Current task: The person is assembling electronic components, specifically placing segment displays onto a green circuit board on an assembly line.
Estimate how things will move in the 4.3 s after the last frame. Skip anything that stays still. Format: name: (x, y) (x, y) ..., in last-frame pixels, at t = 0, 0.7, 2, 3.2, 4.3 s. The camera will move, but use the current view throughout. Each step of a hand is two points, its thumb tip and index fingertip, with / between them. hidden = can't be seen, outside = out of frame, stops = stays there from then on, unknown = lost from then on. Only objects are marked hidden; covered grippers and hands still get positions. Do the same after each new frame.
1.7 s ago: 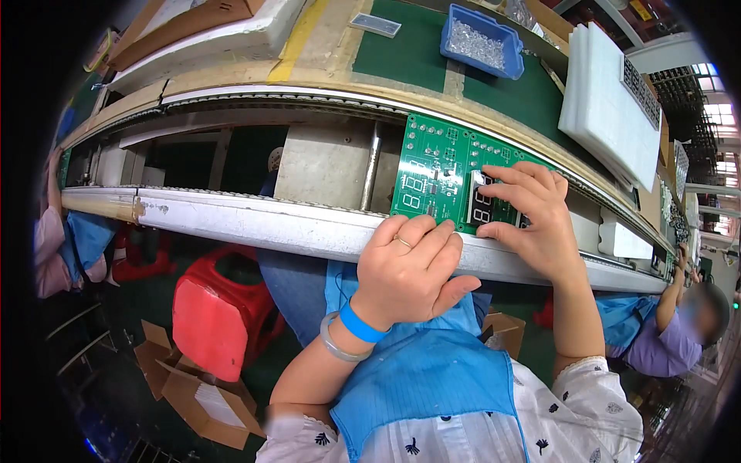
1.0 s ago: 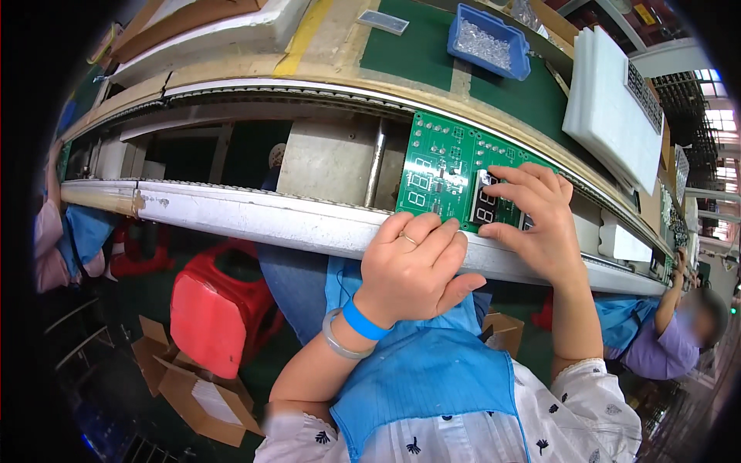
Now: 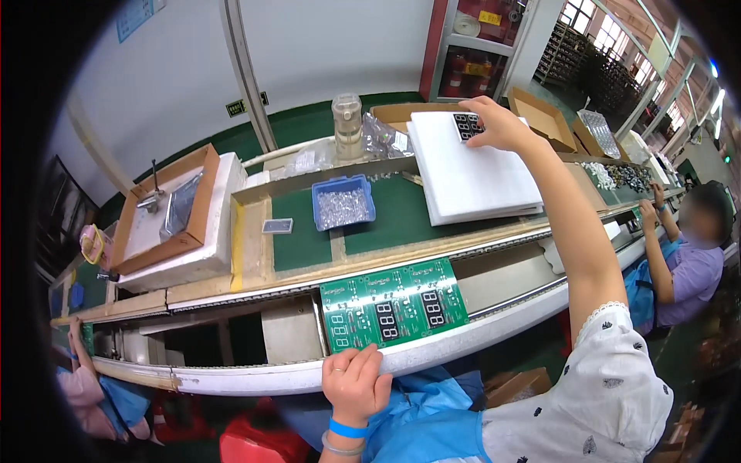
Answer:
three-digit segment display: (468, 126) (380, 277) (353, 322) stops
left hand: (394, 370)/(379, 354) (404, 370)/(382, 351) (368, 376)/(350, 357) stops
right hand: (469, 140)/(463, 105) (400, 295)/(376, 254) (371, 339)/(348, 312) (372, 338)/(351, 313) (376, 335)/(352, 311)

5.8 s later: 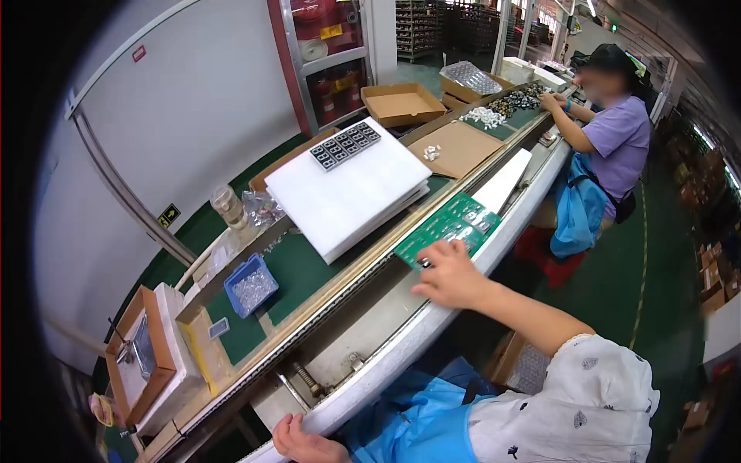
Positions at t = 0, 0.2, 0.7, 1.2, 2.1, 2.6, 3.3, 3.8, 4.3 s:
green circuit board: (447, 235) (480, 195) (517, 166) stops
green circuit board: outside outside outside outside outside outside (276, 395) (333, 349) (333, 349)
left hand: (307, 432)/(298, 420) (308, 433)/(298, 421) (295, 428)/(286, 418) outside outside outside (367, 401)/(339, 386) (346, 328)/(332, 314) (250, 288)/(253, 286)
right hand: (415, 296)/(428, 286) (460, 232)/(470, 229) (475, 182)/(481, 179) (405, 288)/(408, 286) (400, 298)/(404, 294) (399, 303)/(402, 301) (396, 314)/(394, 309) (288, 273)/(284, 267) (272, 264)/(269, 269)

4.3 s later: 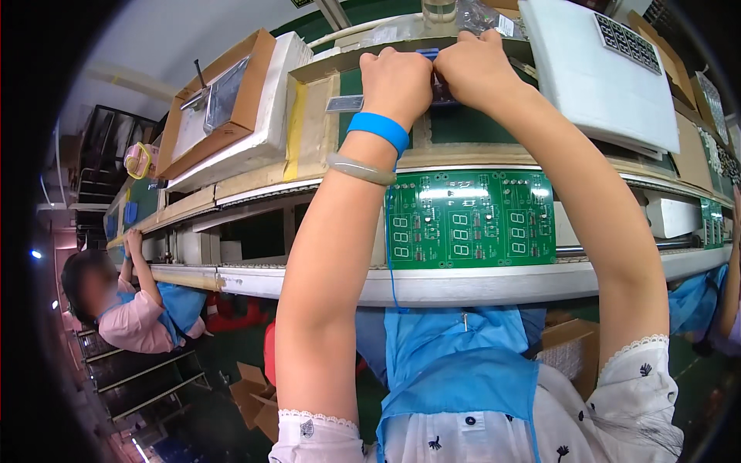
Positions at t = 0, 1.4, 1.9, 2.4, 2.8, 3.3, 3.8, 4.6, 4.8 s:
small clear LED: hidden (410, 176) (406, 190) (407, 199) (408, 198) (401, 192) (401, 195) hidden hidden
small clear LED: hidden (368, 167) (377, 180) (385, 192) (389, 197) (396, 199) stops
left hand: (415, 83)/(419, 83) (359, 174)/(363, 162) (368, 185)/(371, 172) (379, 199)/(379, 190) (381, 202)/(385, 192) (385, 205)/(389, 195) stops
right hand: (462, 77)/(452, 79) (415, 182)/(411, 173) (416, 193)/(410, 183) (417, 202)/(409, 192) (417, 201)/(411, 192) (416, 202)/(403, 187) (415, 203)/(404, 188) (414, 204)/(408, 197) (413, 207)/(409, 199)

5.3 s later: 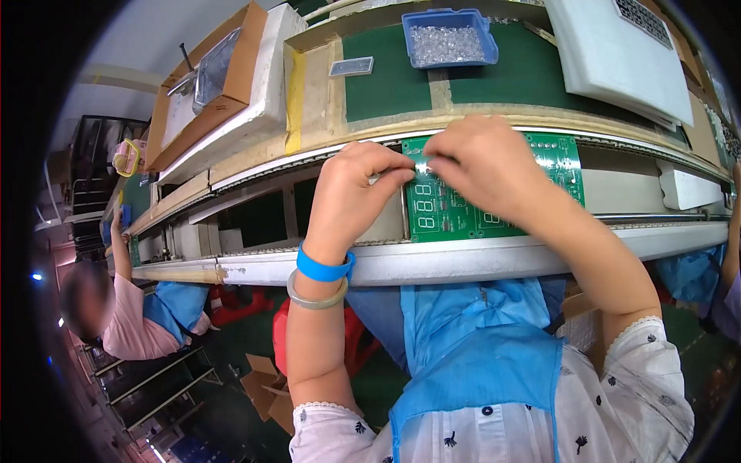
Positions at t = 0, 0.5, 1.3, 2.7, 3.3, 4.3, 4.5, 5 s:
small clear LED: hidden hidden hidden (433, 133) (434, 145) (451, 158) stops
small clear LED: hidden hidden hidden (472, 139) (474, 150) (472, 154) stops
left hand: (404, 174)/(405, 162) (426, 39)/(419, 42) (432, 30)/(442, 33) (419, 139)/(427, 123) (424, 155)/(428, 138) (430, 166)/(447, 150) stops
right hand: (438, 163)/(439, 157) (466, 43)/(469, 39) (461, 27)/(461, 30) (481, 143)/(467, 130) (485, 153)/(478, 142) (482, 157)/(481, 145) (481, 156)/(481, 144) (482, 160)/(481, 153)

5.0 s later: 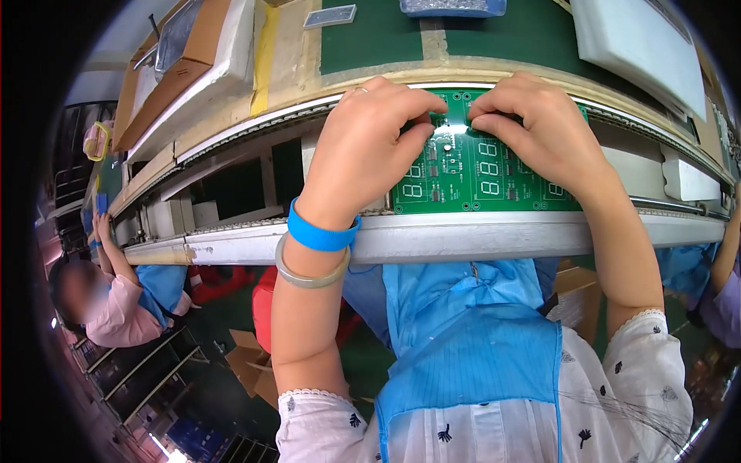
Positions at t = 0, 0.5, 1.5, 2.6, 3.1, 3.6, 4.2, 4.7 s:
small clear LED: hidden hidden hidden (517, 76) (515, 85) (516, 103) (500, 121) (496, 118)
small clear LED: hidden hidden hidden (483, 65) (483, 80) (484, 89) (485, 98) (487, 105)
left hand: (425, 127)/(439, 105) (426, 125)/(441, 104) outside (471, 66)/(475, 61) (474, 80)/(476, 70) (473, 90)/(475, 83) (473, 99)/(475, 91) (474, 107)/(475, 96)
right hand: (481, 122)/(480, 115) (482, 124)/(485, 118) outside (530, 81)/(508, 66) (528, 91)/(514, 78) (532, 108)/(522, 92) (516, 127)/(509, 116) (512, 125)/(504, 116)

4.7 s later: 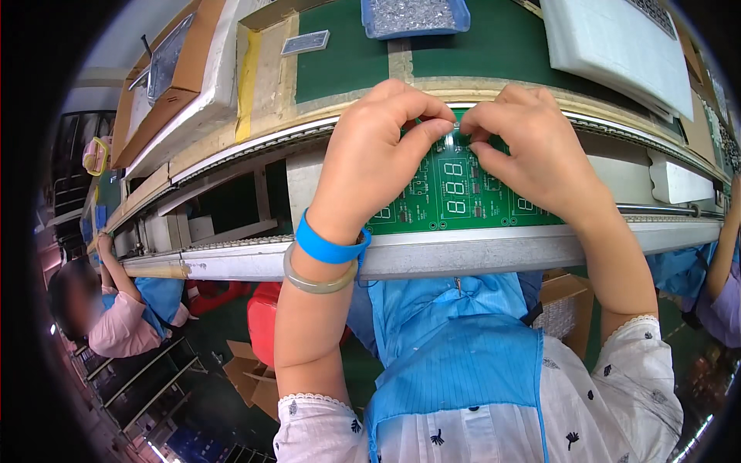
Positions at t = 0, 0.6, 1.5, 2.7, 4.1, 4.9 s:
small clear LED: (454, 125) (457, 136) (464, 150) hidden hidden hidden
left hand: (440, 128)/(442, 116) (445, 138)/(446, 130) (452, 152)/(451, 147) (402, 2)/(401, 3) (496, 102)/(503, 92) (502, 120)/(505, 107)
right hand: (481, 142)/(472, 133) (481, 142)/(478, 114) (488, 123)/(493, 95) outside (552, 124)/(544, 106) (551, 129)/(541, 117)

